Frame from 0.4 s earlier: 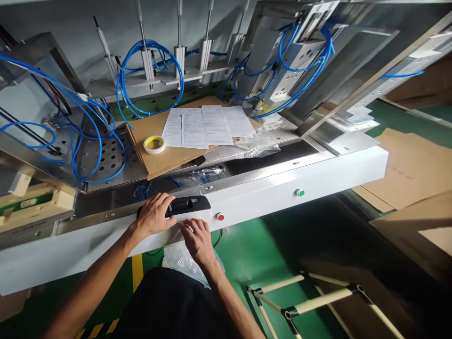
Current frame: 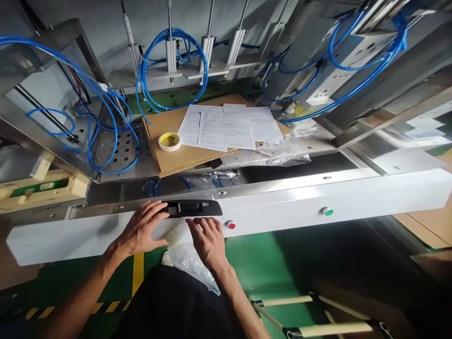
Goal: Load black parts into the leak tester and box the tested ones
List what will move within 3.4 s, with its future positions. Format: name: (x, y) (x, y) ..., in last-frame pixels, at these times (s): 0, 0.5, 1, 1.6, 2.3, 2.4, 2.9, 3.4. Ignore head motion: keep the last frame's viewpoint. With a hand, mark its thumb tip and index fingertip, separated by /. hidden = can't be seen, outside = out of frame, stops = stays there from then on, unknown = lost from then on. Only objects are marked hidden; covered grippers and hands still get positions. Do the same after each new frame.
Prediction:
long black plastic part: (187, 208) (178, 208) (181, 208) (179, 206) (181, 208) (180, 210) (222, 311) outside
left hand: (167, 233)/(169, 215) (160, 212)/(164, 204) (176, 215)/(175, 198) (173, 210)/(175, 199) (170, 217)/(170, 202) (170, 220)/(171, 205) (206, 281)/(220, 326) outside/(337, 338)
right hand: (193, 224)/(185, 217) (187, 207)/(184, 208) (189, 203)/(185, 191) (179, 210)/(176, 206) (190, 221)/(188, 216) (196, 229)/(193, 221) outside/(214, 279) outside/(385, 335)

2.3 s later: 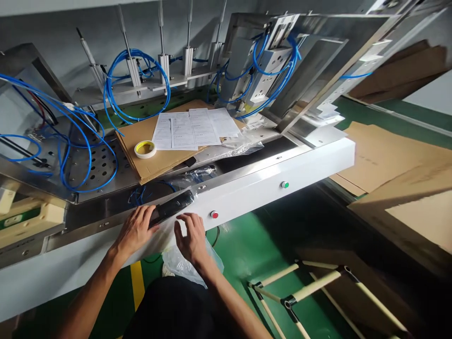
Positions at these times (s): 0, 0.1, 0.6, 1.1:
long black plastic part: (167, 209) (167, 211) (217, 292) (325, 280)
left hand: (158, 221)/(156, 206) (158, 223)/(157, 209) (199, 270)/(219, 309) (339, 320)/(311, 287)
right hand: (177, 219)/(175, 216) (183, 225)/(180, 219) (247, 302)/(206, 266) (378, 311)/(338, 270)

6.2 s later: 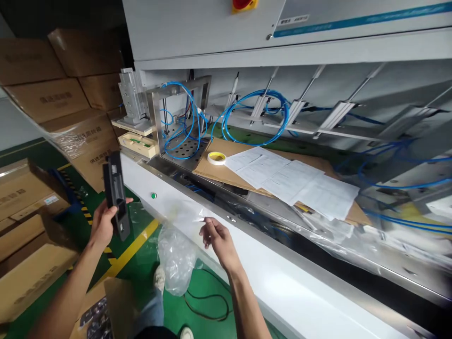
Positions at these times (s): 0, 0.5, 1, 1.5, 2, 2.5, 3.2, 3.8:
long black plastic part: (117, 196) (156, 177) (166, 179) (158, 176) (135, 169) (141, 136) stops
clear protective film strip: (199, 217) (201, 205) (187, 209) (187, 209) hidden hidden hidden hidden
left hand: (118, 206)/(124, 200) (155, 180)/(161, 182) (167, 178)/(171, 183) (155, 173)/(161, 182) (139, 161)/(141, 171) (127, 134)/(130, 133) (136, 137)/(140, 135) (132, 140)/(134, 134)
right hand: (205, 216)/(201, 224) (218, 194)/(216, 204) (198, 215)/(210, 203) (200, 214)/(215, 199) (147, 176)/(151, 164) (148, 144)/(155, 140) (152, 144)/(158, 146) (146, 148)/(151, 142)

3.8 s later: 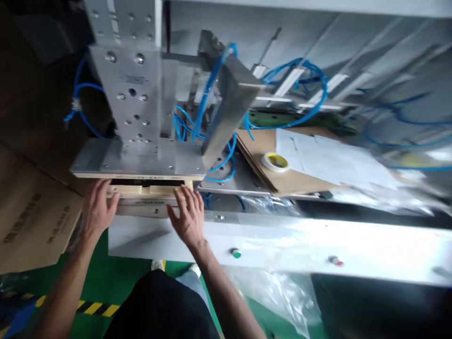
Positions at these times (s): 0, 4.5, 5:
left hand: (117, 195)/(111, 180) outside outside

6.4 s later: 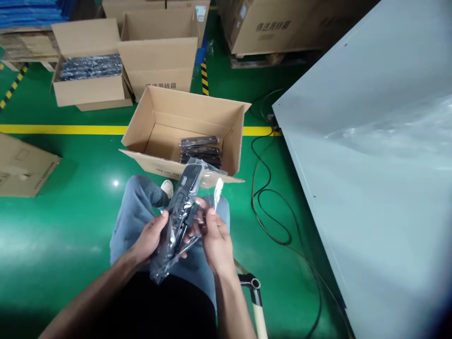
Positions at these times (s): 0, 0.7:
long black plastic part: (177, 219) (172, 211)
clear plastic bag: (187, 217) (195, 236)
left hand: (170, 209)/(185, 226) (175, 217)/(181, 220)
right hand: (210, 205)/(191, 197) (219, 207)/(205, 196)

